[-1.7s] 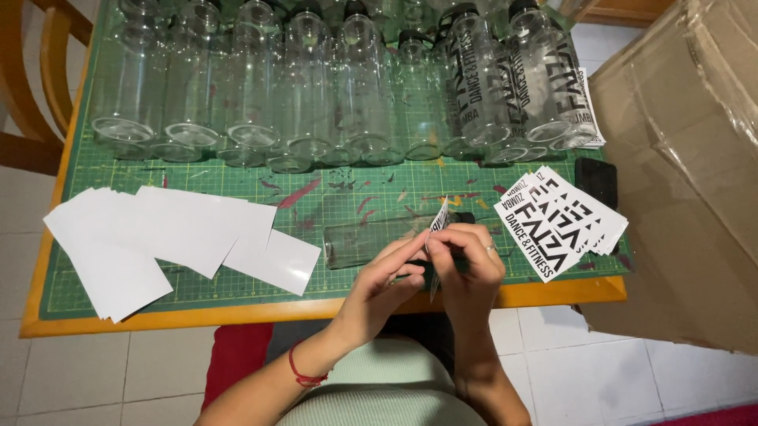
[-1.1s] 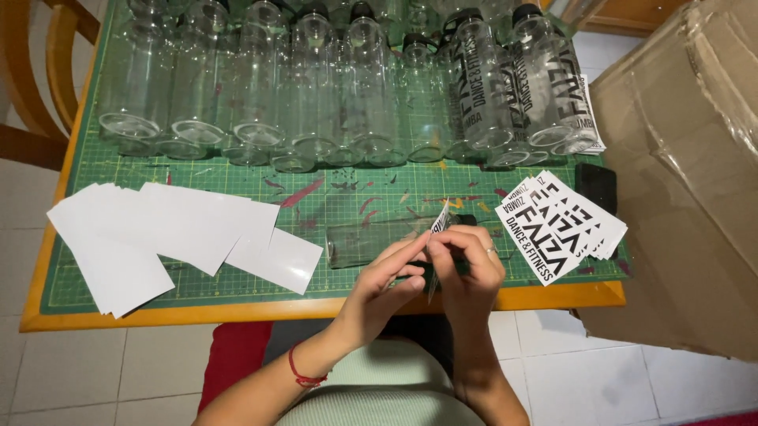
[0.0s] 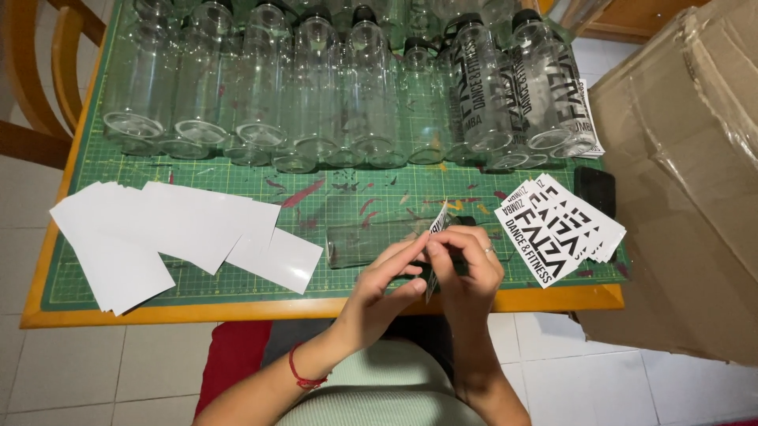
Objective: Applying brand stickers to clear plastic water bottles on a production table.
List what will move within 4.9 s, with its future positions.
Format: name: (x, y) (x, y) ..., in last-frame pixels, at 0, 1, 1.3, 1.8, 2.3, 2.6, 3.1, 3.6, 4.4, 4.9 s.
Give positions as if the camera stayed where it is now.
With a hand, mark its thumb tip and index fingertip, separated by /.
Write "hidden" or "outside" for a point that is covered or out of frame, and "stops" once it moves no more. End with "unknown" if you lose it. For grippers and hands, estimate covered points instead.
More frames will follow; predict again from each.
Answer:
clear FAIZA logo sticker: (435, 241) (436, 242) (435, 242) (434, 244) (411, 254) (427, 238) (478, 243) (371, 288) (386, 281) (399, 275)
white sticker backing paper: (432, 244) (433, 244) (432, 244) (431, 246) (396, 260) (323, 225) (109, 242) (121, 247) stops
left hand: (423, 282)/(424, 236) (424, 282)/(428, 237) (423, 281)/(429, 236) (420, 282)/(427, 239) (376, 263)/(379, 264) (259, 236)/(263, 232) (108, 215)/(72, 202) (367, 304)/(373, 258) (337, 287)/(345, 281) (346, 273)/(343, 272)
right hand: (432, 237)/(432, 238) (435, 240)/(433, 240) (440, 240)/(434, 241) (435, 246)/(433, 244) (441, 267)/(435, 276) (483, 242)/(468, 238) (509, 247)/(499, 238) (379, 336)/(371, 312) (437, 279)/(436, 285) (448, 263)/(452, 272)

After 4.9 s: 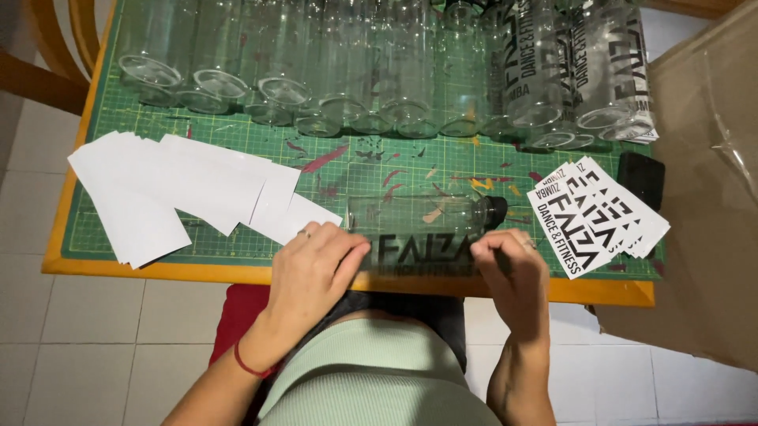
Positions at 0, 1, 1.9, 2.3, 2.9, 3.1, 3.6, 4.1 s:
clear FAIZA logo sticker: (420, 253) (419, 223) stops
left hand: (366, 247)/(362, 245) (369, 212)/(352, 218) stops
right hand: (475, 244)/(477, 254) (466, 213)/(474, 222) stops

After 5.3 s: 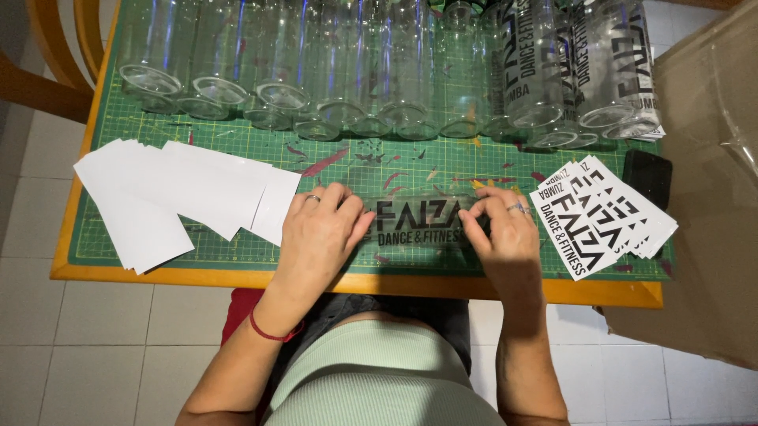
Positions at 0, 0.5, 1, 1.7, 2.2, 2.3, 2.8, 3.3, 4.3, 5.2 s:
left hand: (375, 214)/(351, 220) (337, 208)/(332, 201) (354, 246)/(358, 192) (355, 245)/(358, 191) (353, 243)/(358, 189) (352, 244)/(357, 189) (352, 244)/(356, 191) (355, 246)/(358, 191) (358, 250)/(358, 188) (353, 242)/(374, 202)
right hand: (460, 211)/(474, 222) (463, 212)/(481, 213) (399, 253)/(414, 216) (351, 262)/(360, 218) (379, 254)/(391, 213) (399, 251)/(413, 213) (438, 248)/(461, 208) (345, 254)/(356, 212) (341, 251)/(361, 203) (447, 249)/(466, 213)

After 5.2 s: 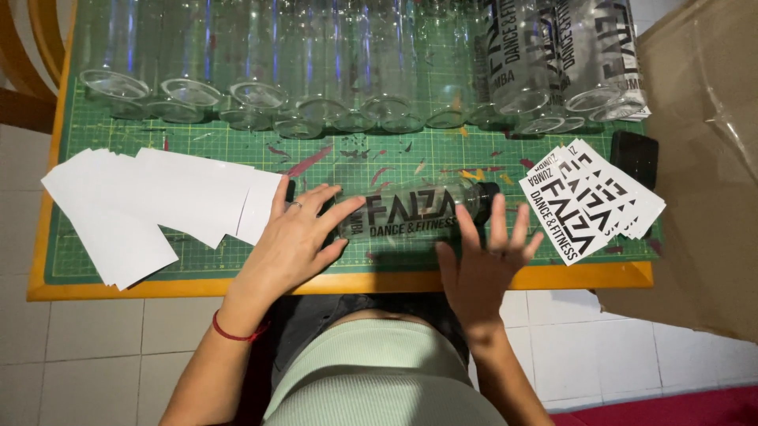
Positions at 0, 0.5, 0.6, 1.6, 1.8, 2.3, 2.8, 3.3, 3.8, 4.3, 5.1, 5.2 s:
right hand: (439, 244)/(456, 207) (335, 265)/(343, 223) (326, 277)/(335, 231) (374, 254)/(391, 208) (353, 258)/(363, 214) (368, 254)/(375, 211) (423, 246)/(447, 202) (354, 264)/(363, 216) (377, 251)/(393, 203) (394, 251)/(413, 206) (382, 250)/(390, 205) (408, 245)/(421, 200)

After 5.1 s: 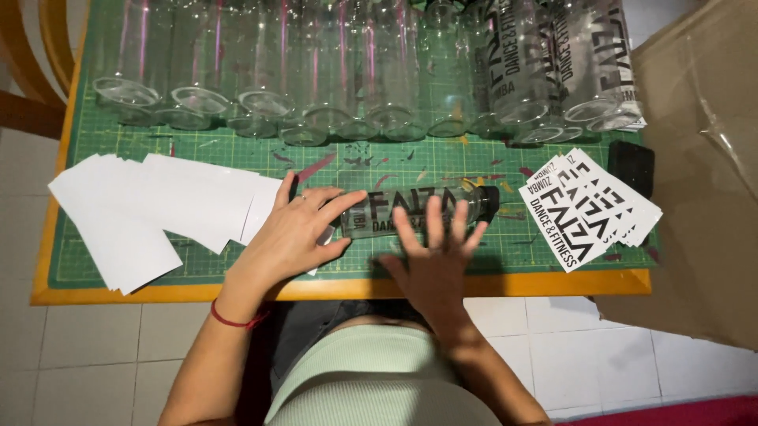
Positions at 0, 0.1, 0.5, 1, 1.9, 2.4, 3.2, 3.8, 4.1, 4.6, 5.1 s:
clear plastic bottle with black cap: (416, 209) (417, 207) (416, 206) (417, 205) (416, 207) (416, 207) (414, 206) (410, 215) (357, 233) (291, 189) (298, 183)
clear plastic bottle with black cap: (445, 70) (445, 70) (445, 70) (445, 70) (445, 70) (445, 70) (445, 70) (445, 70) (445, 70) (445, 70) (446, 51)
clear FAIZA logo sticker: (409, 211) (409, 209) (408, 207) (409, 206) (408, 207) (410, 206) (408, 211) (406, 217) (339, 238) (269, 206) (275, 200)
left hand: (346, 245)/(364, 196) (346, 243)/(363, 195) (347, 242)/(363, 194) (347, 242)/(362, 192) (346, 242)/(360, 191) (402, 220)/(405, 192) (390, 235)/(390, 188) (362, 250)/(378, 198) (305, 284)/(305, 221) (254, 279)/(234, 208) (260, 271)/(244, 204)
right hand: (384, 255)/(393, 211) (409, 251)/(423, 206) (410, 249)/(434, 206) (353, 285)/(350, 241) (368, 267)/(383, 213) (370, 275)/(381, 223) (408, 232)/(419, 181) (446, 239)/(446, 187) (476, 188)/(490, 156) (457, 136)/(425, 93) (444, 128)/(430, 91)

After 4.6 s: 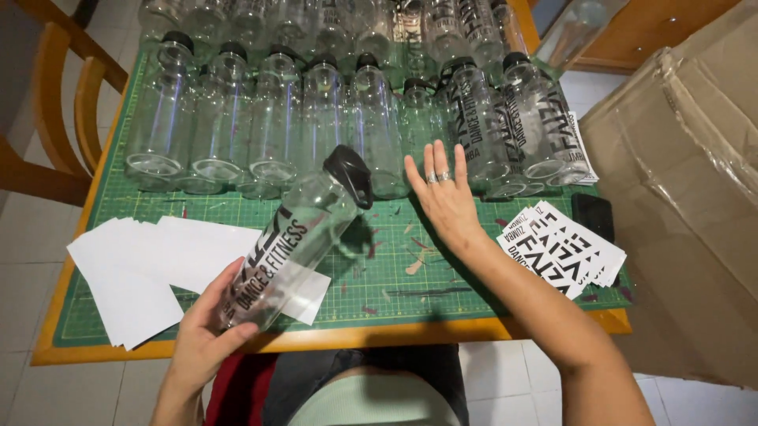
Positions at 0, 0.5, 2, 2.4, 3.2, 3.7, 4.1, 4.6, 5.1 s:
clear plastic bottle with black cap: (293, 243) (299, 237) (227, 199) (363, 144) (461, 173) (437, 133) (428, 128) stops
clear plastic bottle with black cap: (424, 128) (422, 124) (402, 233) (380, 278) (376, 258) (382, 268) (380, 268) (389, 262) (405, 256)
clear FAIZA logo sticker: (272, 258) (278, 252) (201, 238) (342, 156) (452, 185) (423, 143) hidden hidden hidden
left hand: (257, 327)/(240, 262) (263, 319)/(249, 258) (210, 315)/(195, 239) (324, 238)/(308, 184) (446, 277)/(432, 222) (399, 293)/(396, 252) (391, 292)/(398, 251) (390, 285)/(403, 249) (404, 282)/(415, 244)
right hand: (438, 192)/(408, 158) (426, 186)/(411, 156) (449, 302)/(466, 292) (438, 318)/(424, 308) (441, 268)/(475, 235) (430, 196)/(443, 161) (426, 180)/(428, 152) (425, 200)/(423, 168) (587, 221)/(646, 215)

